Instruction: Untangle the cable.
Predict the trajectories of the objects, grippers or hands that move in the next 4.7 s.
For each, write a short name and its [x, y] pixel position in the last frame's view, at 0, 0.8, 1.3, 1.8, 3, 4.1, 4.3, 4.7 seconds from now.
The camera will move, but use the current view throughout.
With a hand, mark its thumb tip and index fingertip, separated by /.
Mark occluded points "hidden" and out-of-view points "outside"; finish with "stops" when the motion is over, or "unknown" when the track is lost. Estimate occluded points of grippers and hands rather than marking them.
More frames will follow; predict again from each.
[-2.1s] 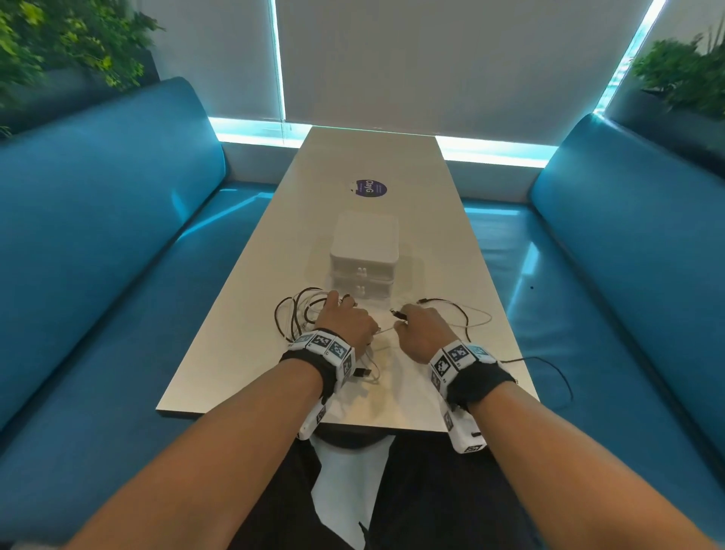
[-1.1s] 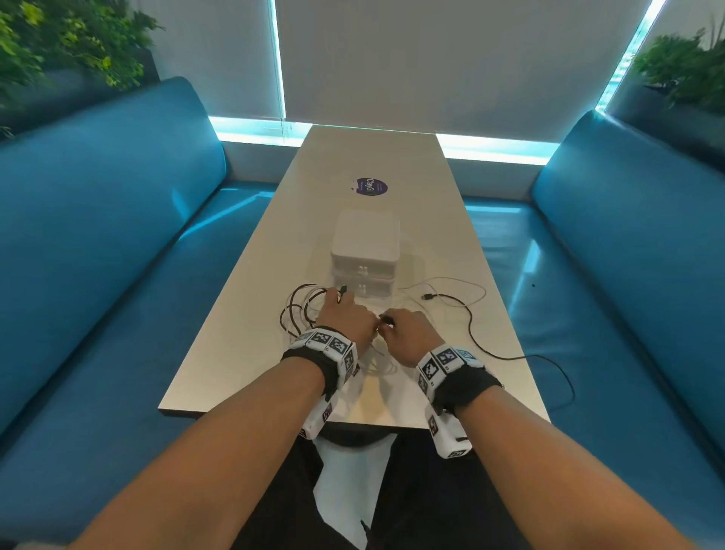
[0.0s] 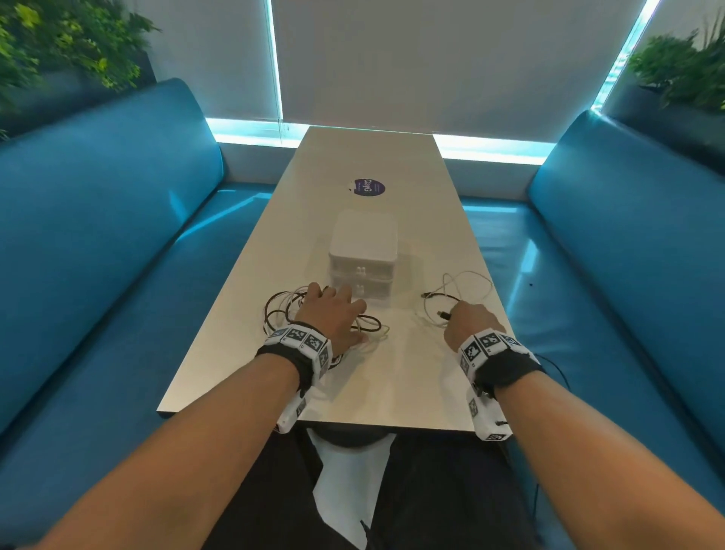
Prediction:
tangle of black and white cables: [317, 322] [328, 330] [334, 339] [338, 343] [347, 345] [353, 355] [355, 360] [341, 360]
black cable: [455, 302] [469, 326] [468, 328] [467, 330] [472, 337] [471, 321] [474, 335] [469, 310]
thin white cable: [455, 284] [449, 314] [442, 309] [436, 304] [432, 295] [403, 310] [414, 297] [400, 320]
left hand: [368, 333]/[359, 310] [366, 321]/[363, 309] [333, 293]/[345, 289] [349, 288]/[349, 286] [362, 288]/[365, 296] [363, 322]/[362, 333] [365, 329]/[362, 338] [347, 324]/[351, 331]
right hand: [457, 323]/[454, 325] [396, 332]/[400, 344] [395, 316]/[392, 325] [383, 313]/[384, 325] [384, 290]/[377, 300] [415, 310]/[412, 316] [382, 316]/[386, 329] [408, 314]/[414, 316]

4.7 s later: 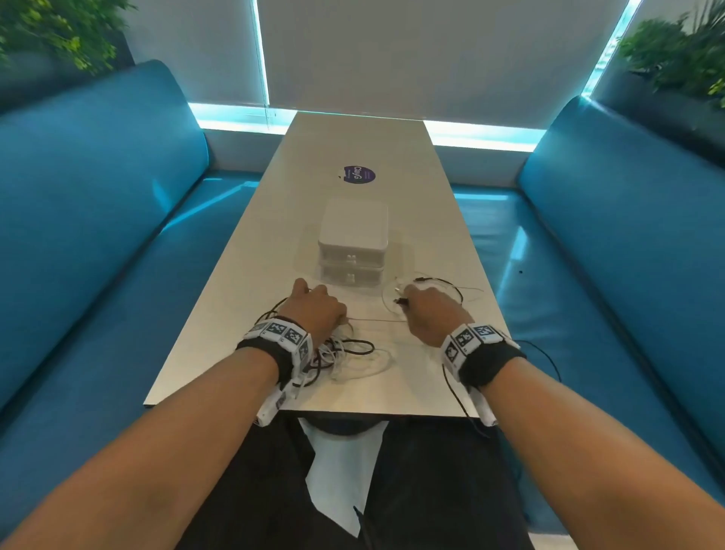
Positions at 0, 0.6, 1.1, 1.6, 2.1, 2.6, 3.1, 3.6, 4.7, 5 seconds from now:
tangle of black and white cables: [332, 349] [345, 355] [347, 354] [348, 359] [353, 354] [349, 353] [345, 348] [357, 358] [337, 345] [354, 356]
black cable: [460, 297] [464, 323] [459, 296] [464, 323] [463, 315] [462, 313] [461, 299] [461, 304] [464, 292] [465, 299]
thin white cable: [391, 308] [417, 294] [433, 285] [432, 295] [451, 297] [453, 297] [471, 301] [473, 306] [470, 312] [477, 299]
left hand: [337, 314]/[341, 320] [351, 313]/[361, 320] [343, 315]/[350, 323] [352, 314]/[359, 320] [348, 314]/[354, 319] [354, 314]/[368, 306] [345, 318]/[365, 303] [363, 312]/[365, 319] [343, 301]/[324, 305] [381, 301]/[382, 287]
right hand: [399, 302]/[405, 304] [374, 310]/[373, 321] [417, 298]/[416, 290] [374, 318]/[373, 319] [388, 304]/[391, 303] [388, 305]/[391, 312] [407, 306]/[408, 310] [400, 306]/[401, 312] [437, 312]/[436, 314] [408, 306]/[410, 307]

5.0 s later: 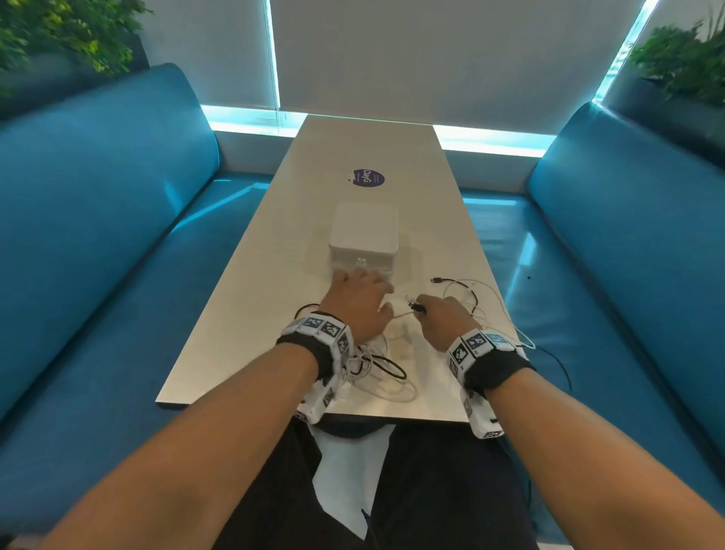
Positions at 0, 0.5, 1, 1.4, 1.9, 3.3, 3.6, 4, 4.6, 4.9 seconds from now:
tangle of black and white cables: [364, 358] [364, 353] [361, 353] [350, 353] [312, 329] [309, 327] [309, 326] [307, 326] [332, 348] [331, 342]
black cable: [475, 304] [480, 299] [486, 299] [489, 299] [492, 299] [500, 289] stops
thin white cable: [487, 304] [492, 303] [493, 304] [492, 303] [491, 309] [468, 303] [490, 307] [471, 306] [523, 316] [487, 308]
left hand: [391, 305]/[392, 290] [362, 313]/[382, 311] [378, 308]/[382, 297] [369, 313]/[377, 311] [390, 339]/[391, 313] [364, 327]/[377, 327] [366, 334]/[377, 337] [372, 331]/[382, 323] [359, 306]/[364, 295] [322, 280]/[318, 275]
right hand: [418, 309]/[419, 311] [429, 305]/[431, 310] [441, 307]/[440, 312] [447, 313]/[446, 317] [447, 311]/[449, 315] [402, 324]/[399, 331] [447, 317]/[446, 319] [403, 334]/[404, 336] [455, 326]/[461, 329] [416, 315]/[422, 320]

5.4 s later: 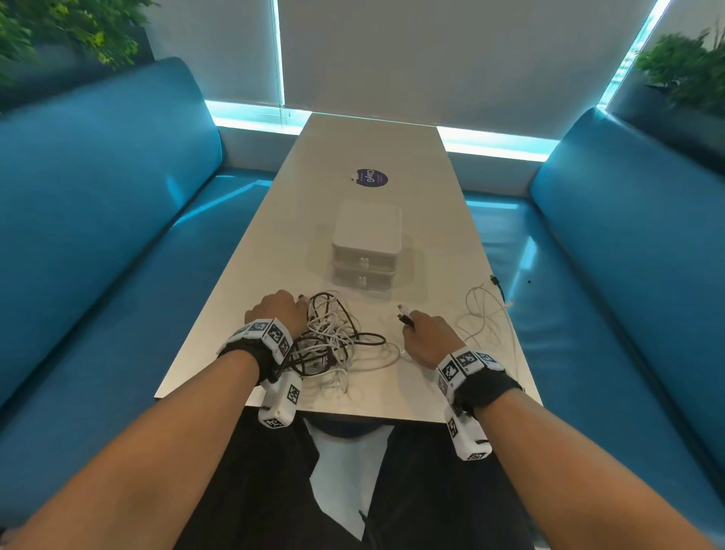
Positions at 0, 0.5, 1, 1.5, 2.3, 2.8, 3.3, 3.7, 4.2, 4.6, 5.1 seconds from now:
tangle of black and white cables: [328, 338] [327, 338] [339, 346] [326, 330] [317, 324] [316, 326] stops
thin white cable: [483, 315] [481, 316] [474, 315] [473, 312] [473, 311] [474, 308] [460, 305] [465, 300] [457, 305] [454, 306] [465, 297]
black cable: hidden hidden [355, 308] [387, 314] [393, 319] [395, 321] [389, 324] [395, 330] [391, 333] [388, 320] [395, 324]
left hand: [309, 300]/[292, 320] [302, 304]/[296, 304] [357, 291]/[348, 301] [386, 315]/[373, 328] [393, 316]/[380, 329] [382, 322]/[373, 331] [379, 334]/[373, 341] [358, 330]/[364, 336] [375, 328]/[369, 338] [365, 322]/[370, 328] [373, 326]/[356, 336]
right hand: [409, 325]/[411, 332] [406, 321]/[410, 322] [401, 310]/[396, 323] [404, 301]/[396, 311] [400, 306]/[404, 321] [412, 306]/[415, 316] [387, 295]/[381, 309] [402, 292]/[402, 299] [395, 308]/[390, 313] [389, 319]/[404, 335] [422, 319]/[431, 322]

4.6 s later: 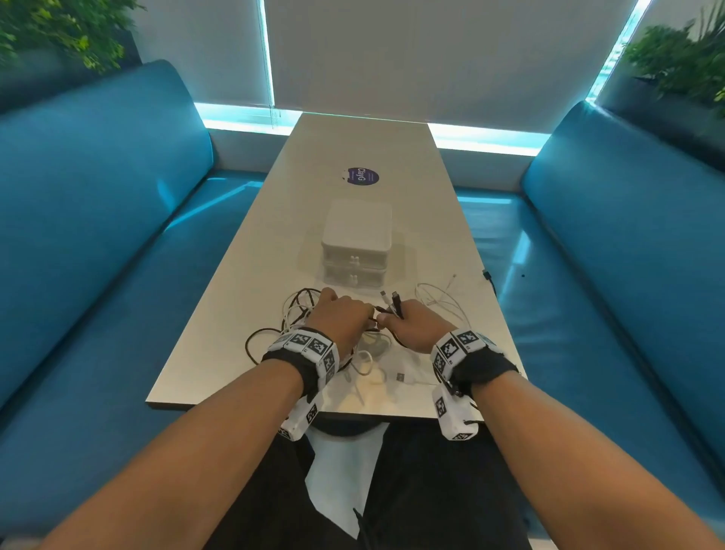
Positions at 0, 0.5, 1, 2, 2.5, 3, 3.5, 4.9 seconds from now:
thin white cable: [444, 302] [455, 293] [440, 301] [452, 295] [465, 299] [457, 303] [487, 309] [472, 306]
black cable: [378, 318] [387, 322] [376, 317] [384, 312] [391, 315] [380, 320] [387, 306] [390, 322]
left hand: [356, 320]/[361, 326] [364, 323]/[347, 335] [368, 321]/[365, 334] [355, 326]/[365, 312] [369, 317]/[365, 325] [371, 321]/[364, 321] [366, 324]/[360, 329] [362, 328]/[352, 331]
right hand: [380, 316]/[395, 332] [413, 315]/[422, 319] [376, 317]/[378, 329] [411, 306]/[406, 316] [417, 303]/[418, 308] [391, 312]/[388, 327] [412, 302]/[415, 308] [413, 311]/[416, 318]

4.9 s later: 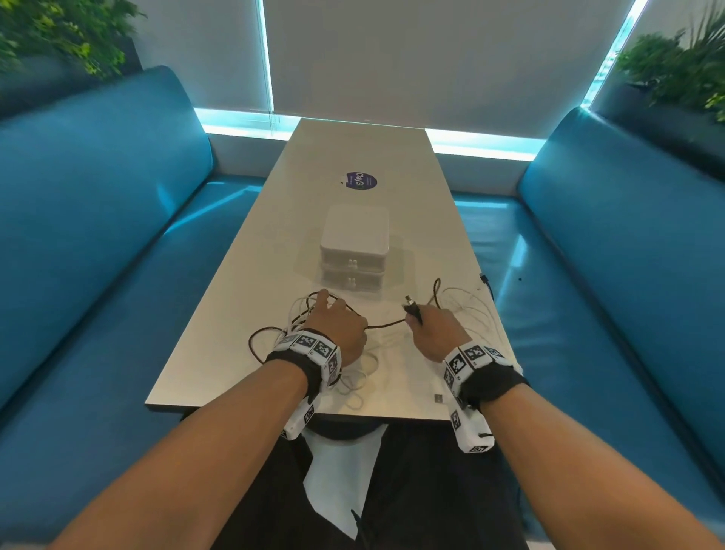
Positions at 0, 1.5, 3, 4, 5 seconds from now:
tangle of black and white cables: [304, 324] [301, 329] [304, 324] [334, 333] [307, 324]
thin white cable: [469, 308] [464, 312] [465, 314] [486, 314] [484, 322]
black cable: [387, 324] [419, 294] [422, 296] [390, 330] [389, 329]
left hand: [360, 330]/[350, 334] [361, 325]/[367, 332] [368, 323]/[369, 321] [336, 314]/[342, 297] [369, 336]/[363, 338]
right hand: [410, 314]/[414, 320] [383, 308]/[383, 304] [378, 318]/[386, 336] [408, 325]/[421, 332] [401, 310]/[400, 312]

